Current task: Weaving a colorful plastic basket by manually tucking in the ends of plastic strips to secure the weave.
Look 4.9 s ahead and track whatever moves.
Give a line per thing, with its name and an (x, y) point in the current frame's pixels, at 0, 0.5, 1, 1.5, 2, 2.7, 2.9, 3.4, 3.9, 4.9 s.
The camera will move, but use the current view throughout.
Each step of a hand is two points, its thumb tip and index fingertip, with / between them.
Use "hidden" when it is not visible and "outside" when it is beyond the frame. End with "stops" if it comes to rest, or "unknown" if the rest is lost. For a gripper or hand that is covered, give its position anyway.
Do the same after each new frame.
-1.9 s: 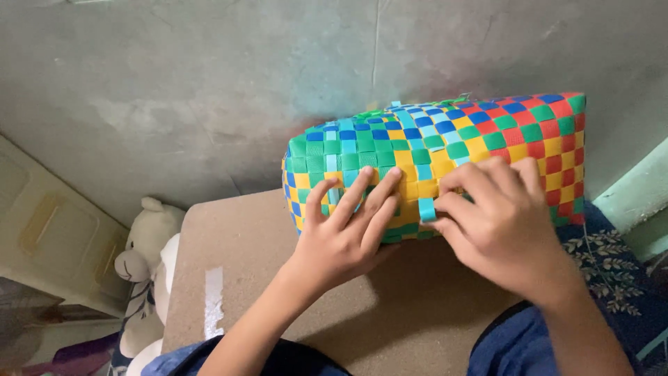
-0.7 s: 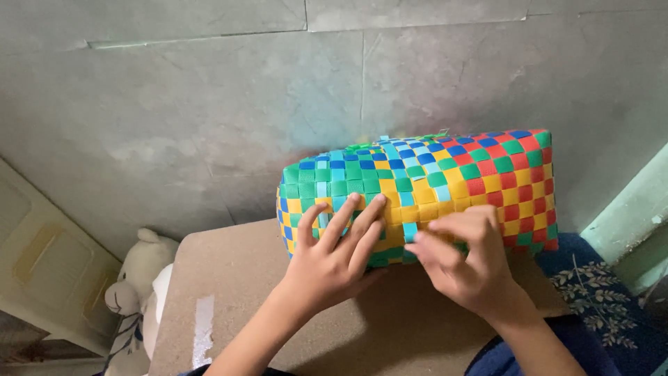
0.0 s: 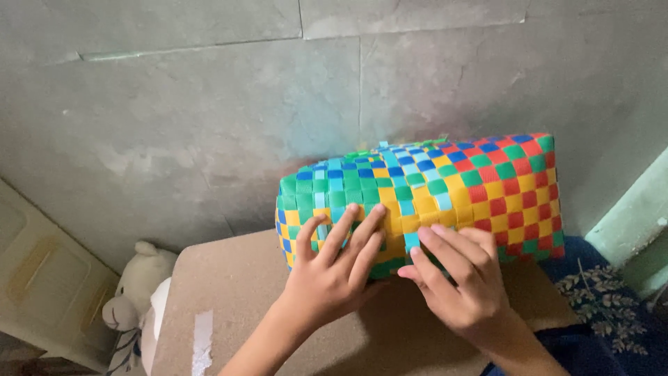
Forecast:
light blue plastic strip: (412, 241) (409, 238) (411, 239) (413, 249) (412, 245) (416, 270) (417, 269) (415, 288) (423, 272) (414, 258)
left hand: (390, 266)/(378, 229) (386, 267)/(378, 231) (385, 269)/(378, 231) (386, 266)/(378, 234) (384, 267)/(378, 231) (384, 267)/(380, 229) (380, 264)/(379, 233) (379, 264)/(402, 245) (393, 262)/(410, 244) (383, 271)/(396, 238)
right hand: (402, 262)/(410, 249) (411, 246)/(410, 242) (407, 248)/(423, 220) (412, 261)/(427, 239) (414, 251)/(438, 229) (421, 254)/(446, 251) (413, 276)/(447, 286) (413, 308)/(419, 322) (422, 284)/(433, 277) (424, 268)/(418, 263)

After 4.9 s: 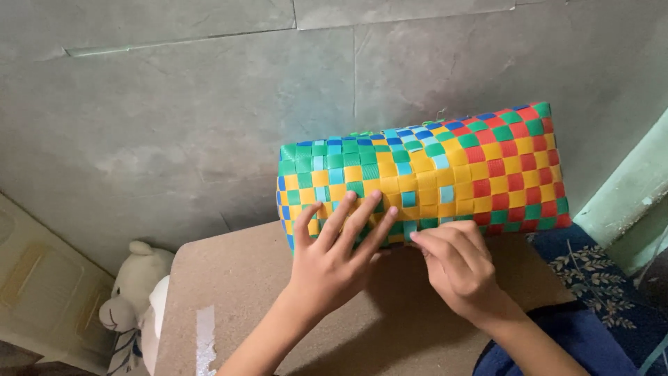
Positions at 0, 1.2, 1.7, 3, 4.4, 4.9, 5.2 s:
left hand: (380, 244)/(393, 208) (378, 241)/(396, 210) (382, 240)/(396, 211) (382, 246)/(397, 212) (384, 242)/(411, 219) (387, 238)/(395, 208) (391, 237)/(365, 174)
right hand: (421, 240)/(414, 233) (418, 254)/(411, 229) (422, 252)/(408, 215) (429, 235)/(429, 196) (431, 219)/(435, 173) (410, 235)/(422, 184) (401, 248)/(395, 165)

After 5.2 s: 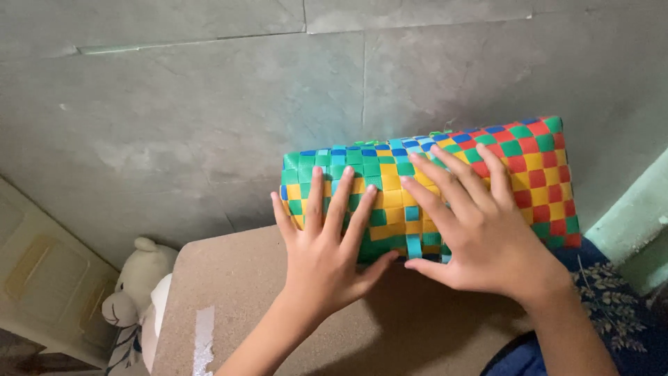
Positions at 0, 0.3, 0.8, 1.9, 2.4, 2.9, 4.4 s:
left hand: (398, 251)/(374, 186) (402, 250)/(379, 189) (400, 249)/(377, 190) (413, 267)/(406, 242) (413, 252)/(407, 249) (401, 245)/(398, 249) (405, 235)/(395, 227)
right hand: (407, 263)/(404, 178) (419, 259)/(408, 181) (423, 253)/(405, 185) (422, 248)/(412, 180) (416, 250)/(413, 181) (421, 258)/(409, 180) (443, 252)/(409, 186)

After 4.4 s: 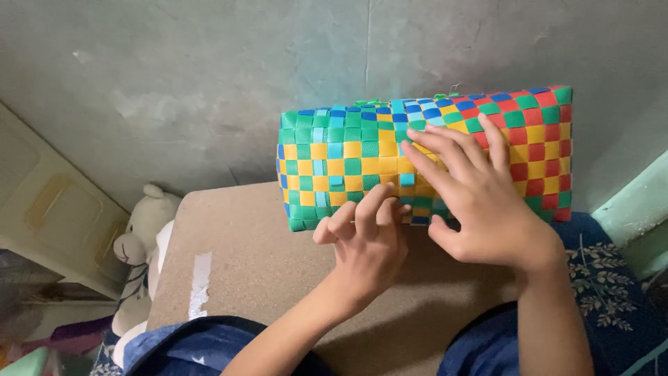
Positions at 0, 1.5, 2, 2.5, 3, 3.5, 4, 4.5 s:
left hand: (398, 198)/(389, 189) (391, 185)/(396, 143) (392, 198)/(397, 142) (394, 198)/(398, 142) (392, 204)/(395, 141) (390, 202)/(400, 146) (394, 224)/(403, 147) (384, 214)/(404, 145)
right hand: (436, 217)/(405, 147) (431, 188)/(419, 137) (418, 192)/(416, 141) (419, 192)/(415, 137) (412, 199)/(410, 137) (426, 201)/(433, 122) (422, 203)/(429, 118) (408, 222)/(403, 197)

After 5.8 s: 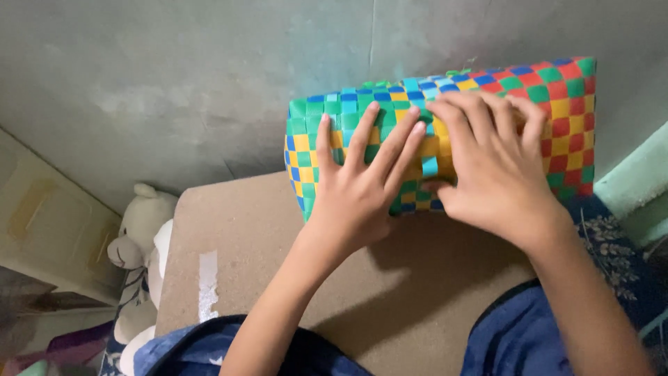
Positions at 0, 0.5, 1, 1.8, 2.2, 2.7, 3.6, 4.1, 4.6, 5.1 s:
left hand: (384, 183)/(419, 121) (409, 195)/(417, 115) (411, 198)/(417, 116) (412, 197)/(418, 117) (419, 200)/(434, 181) (415, 209)/(425, 193) (410, 199)/(420, 192) (409, 187)/(416, 179) (400, 196)/(409, 189) (407, 162)/(398, 149)
right hand: (447, 184)/(435, 103) (444, 176)/(432, 100) (430, 188)/(431, 102) (452, 180)/(430, 106) (430, 169)/(466, 96) (458, 168)/(496, 68) (454, 168)/(475, 75) (453, 170)/(469, 80) (430, 179)/(448, 93) (448, 186)/(427, 109)

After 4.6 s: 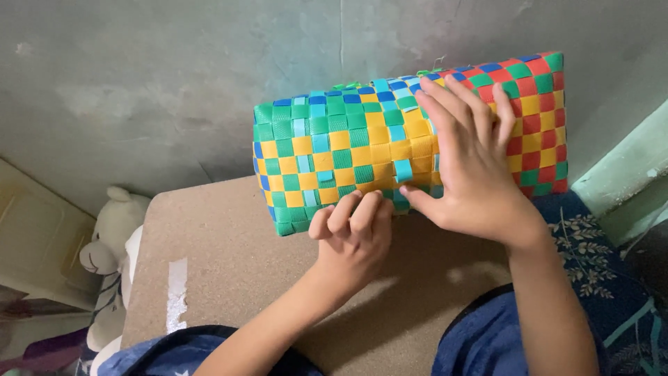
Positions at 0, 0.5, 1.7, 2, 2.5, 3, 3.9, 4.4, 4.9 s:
left hand: (376, 201)/(384, 195) (382, 167)/(370, 154) (375, 179)/(375, 156) (379, 182)/(375, 157) (376, 178)/(374, 155) (381, 175)/(375, 155) (380, 184)/(376, 159) (378, 180)/(376, 161) (383, 210)/(392, 195)
right hand: (405, 185)/(420, 96) (424, 191)/(400, 113) (410, 192)/(403, 113) (391, 197)/(405, 119) (401, 184)/(406, 116) (398, 164)/(406, 123) (388, 187)/(405, 125) (423, 170)/(412, 124) (393, 188)/(408, 129)

